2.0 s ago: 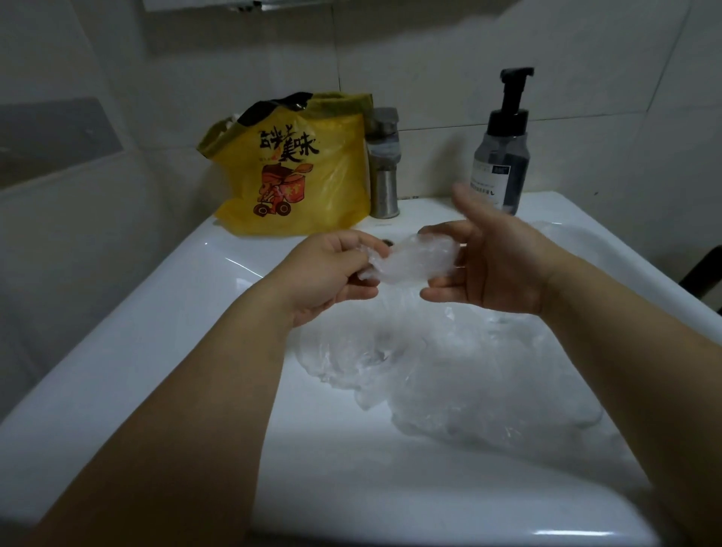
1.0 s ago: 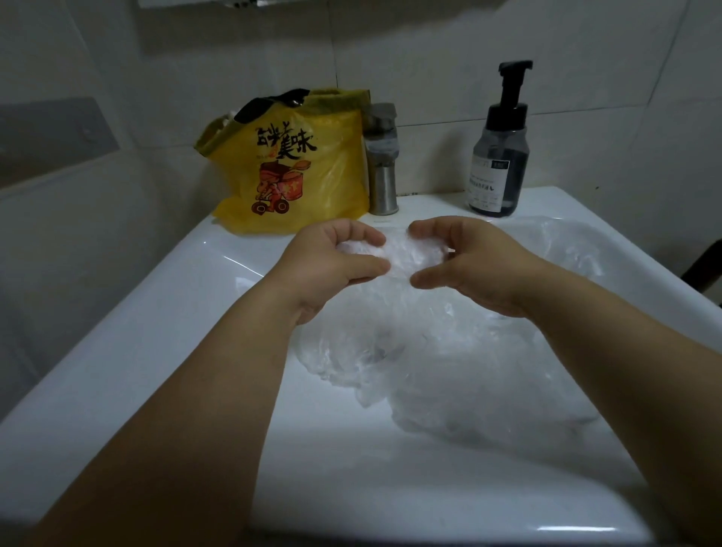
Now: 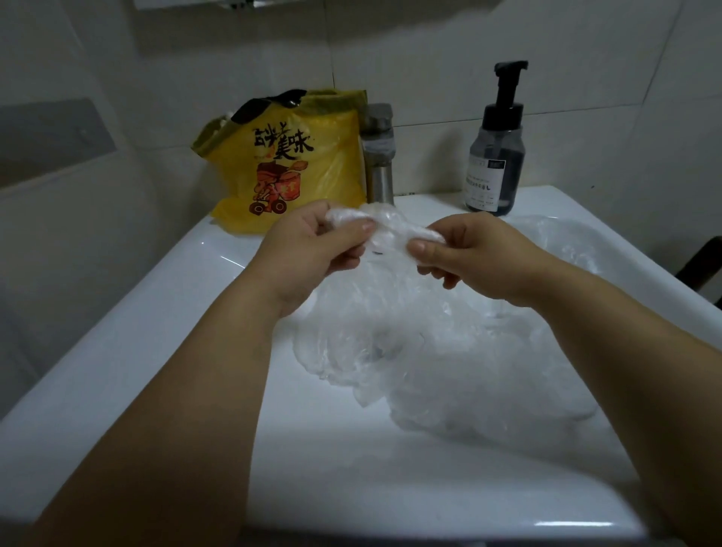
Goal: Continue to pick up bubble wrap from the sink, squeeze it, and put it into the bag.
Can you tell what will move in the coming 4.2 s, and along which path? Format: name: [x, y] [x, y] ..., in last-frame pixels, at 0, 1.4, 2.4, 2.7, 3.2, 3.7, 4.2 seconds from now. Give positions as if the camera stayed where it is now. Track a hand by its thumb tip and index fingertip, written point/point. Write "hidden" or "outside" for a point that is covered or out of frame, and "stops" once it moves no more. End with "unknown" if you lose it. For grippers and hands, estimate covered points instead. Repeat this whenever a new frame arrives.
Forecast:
clear plastic wrap piece: [386, 227] [396, 244] [380, 211] [352, 225] [347, 209] [272, 64] [279, 105]
left hand: [370, 225]/[367, 224] [371, 246]/[382, 237] [381, 208]/[372, 197] [402, 210]/[425, 230] [333, 189]/[329, 200] [232, 45]/[240, 48] [244, 47]/[240, 39]
right hand: [405, 239]/[410, 256] [417, 239]/[405, 231] [409, 240]/[404, 243] [383, 258]/[371, 266] [377, 223]/[375, 230] [304, 60]/[304, 66] [323, 76]/[312, 78]

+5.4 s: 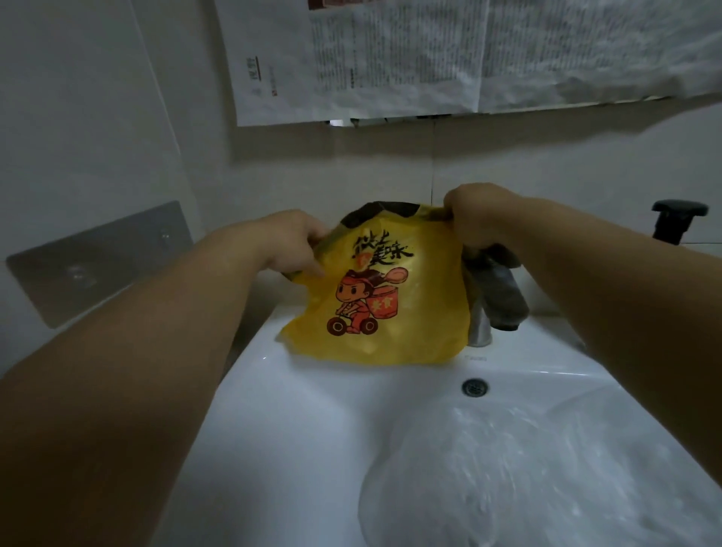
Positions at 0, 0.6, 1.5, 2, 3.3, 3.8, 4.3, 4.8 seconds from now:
clear plastic wrap piece: [449, 474] [449, 474] [449, 474] [449, 472] [484, 458] [464, 468] [462, 469] [469, 490]
yellow printed bag: [381, 288] [372, 287] [366, 277] stops
left hand: [333, 274]/[340, 260] [304, 222]/[317, 215] [437, 396]/[439, 372] outside/[437, 537] [476, 437]/[436, 474] [484, 454]/[464, 387] [433, 412]/[456, 417] [449, 408]/[459, 398]
right hand: [463, 229]/[452, 217] [405, 220]/[433, 233] [491, 357]/[481, 349] outside/[495, 504] [545, 419]/[535, 390] [482, 517]/[487, 393] [487, 485]/[489, 434] [542, 483]/[520, 491]

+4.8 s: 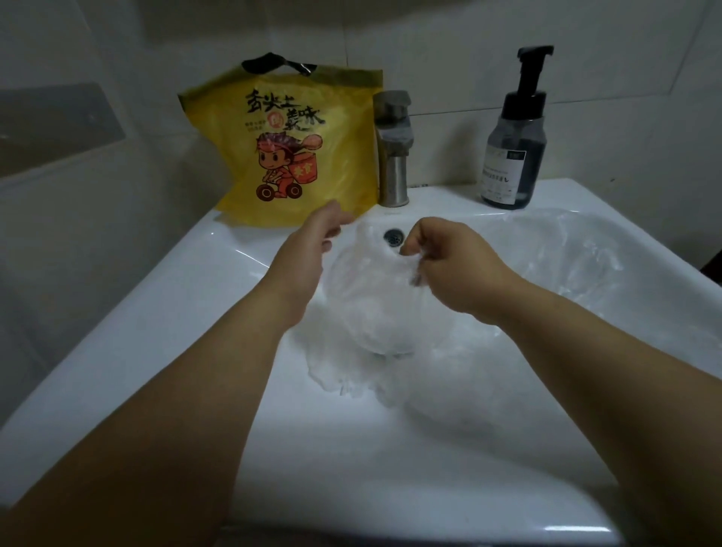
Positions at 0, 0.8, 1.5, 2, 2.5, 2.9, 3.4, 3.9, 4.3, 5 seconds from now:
clear plastic wrap piece: [381, 293] [415, 259] [376, 276] [406, 277] [416, 276] [390, 265] [409, 279] [384, 247] [382, 231] [378, 250]
left hand: [349, 205]/[364, 214] [406, 275]/[400, 262] [350, 187]/[347, 217] [378, 253]/[378, 248] [391, 253]/[395, 251] [348, 218]/[362, 221] [372, 253]/[368, 214] [363, 215]/[365, 231] [322, 183]/[341, 197] [324, 223]/[328, 205]
right hand: [424, 263]/[401, 255] [417, 218]/[412, 212] [443, 245]/[433, 215] [427, 214]/[419, 191] [416, 208]/[414, 195] [449, 204]/[443, 202] [420, 208]/[411, 208] [416, 183]/[386, 221] [450, 182]/[423, 205] [433, 254]/[434, 211]

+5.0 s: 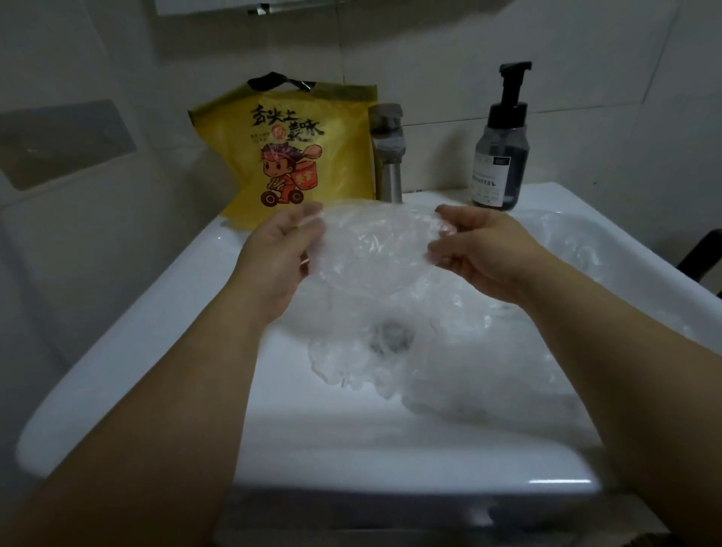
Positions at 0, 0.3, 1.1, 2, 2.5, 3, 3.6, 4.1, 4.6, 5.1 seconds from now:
clear plastic wrap piece: [375, 248] [382, 252] [377, 227] [351, 212] [331, 230] [351, 251] [362, 257] [385, 258] [370, 236] [382, 232]
left hand: [324, 225]/[328, 208] [334, 244]/[327, 239] [343, 247]/[337, 243] [289, 173]/[313, 177] [335, 210]/[348, 214] [328, 233]/[329, 237] [352, 273]/[367, 243] [379, 268]/[394, 244] [354, 229]/[364, 224] [353, 243]/[373, 218]
right hand: [425, 252]/[426, 213] [430, 237]/[434, 241] [437, 221]/[432, 222] [386, 259]/[400, 265] [366, 282]/[371, 296] [400, 274]/[376, 206] [369, 243]/[384, 268] [379, 236]/[403, 222] [378, 248]/[370, 246] [411, 236]/[394, 228]

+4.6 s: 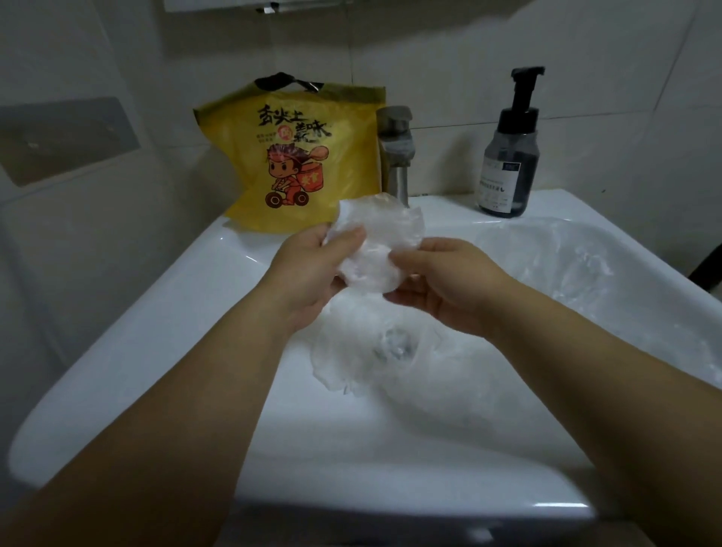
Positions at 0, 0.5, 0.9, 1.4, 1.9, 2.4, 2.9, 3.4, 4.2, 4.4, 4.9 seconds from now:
clear plastic wrap piece: [377, 241] [390, 238] [390, 273] [386, 252] [384, 241] [359, 224] [362, 242] [386, 253] [385, 248] [372, 237] [344, 221]
left hand: [361, 233]/[371, 229] [360, 248]/[382, 223] [387, 258]/[374, 270] [383, 269]/[381, 238] [367, 238]/[366, 241] [390, 199]/[393, 224] [358, 212]/[363, 227] [366, 251]/[373, 247] [367, 253]/[372, 237] [364, 238]/[361, 225] [376, 208]/[412, 226]
right hand: [386, 253]/[377, 251] [420, 242]/[404, 233] [394, 239]/[401, 261] [402, 263]/[398, 226] [406, 231]/[403, 245] [385, 244]/[379, 263] [383, 251]/[380, 265] [411, 250]/[403, 246] [408, 252]/[403, 232] [400, 253]/[392, 250] [372, 240]/[363, 248]

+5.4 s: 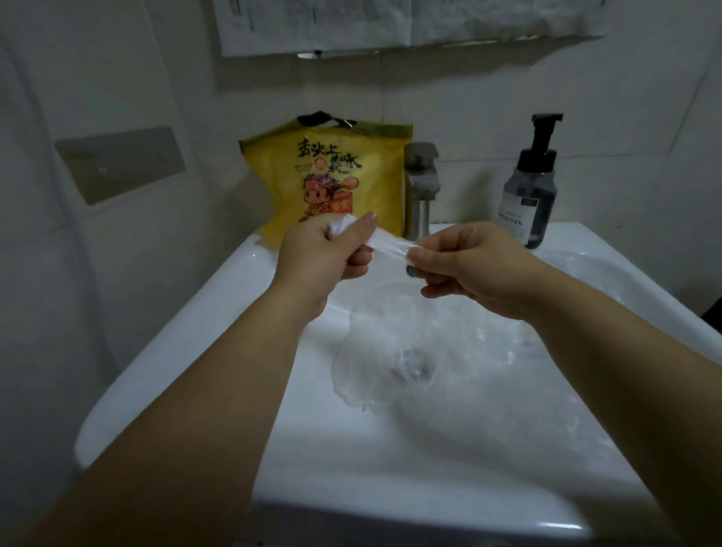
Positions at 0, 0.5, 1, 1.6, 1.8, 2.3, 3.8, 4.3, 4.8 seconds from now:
clear plastic wrap piece: [381, 240] [344, 133] [316, 81] hidden hidden hidden hidden hidden hidden
clear plastic wrap piece: hidden hidden hidden hidden hidden hidden [461, 274] [428, 293] [404, 282]
left hand: [371, 213]/[368, 232] [313, 118]/[322, 118] [289, 72]/[296, 70] [306, 111]/[313, 104] [305, 110]/[312, 104] [309, 95]/[307, 80] [399, 296]/[396, 282] [401, 267]/[409, 275] [358, 280]/[361, 250]
right hand: [406, 253]/[402, 262] [369, 129]/[369, 137] [343, 73]/[343, 78] [378, 120]/[366, 126] [384, 128]/[380, 137] [384, 89]/[366, 89] [480, 254]/[458, 255] [443, 273]/[421, 277] [421, 243]/[397, 258]

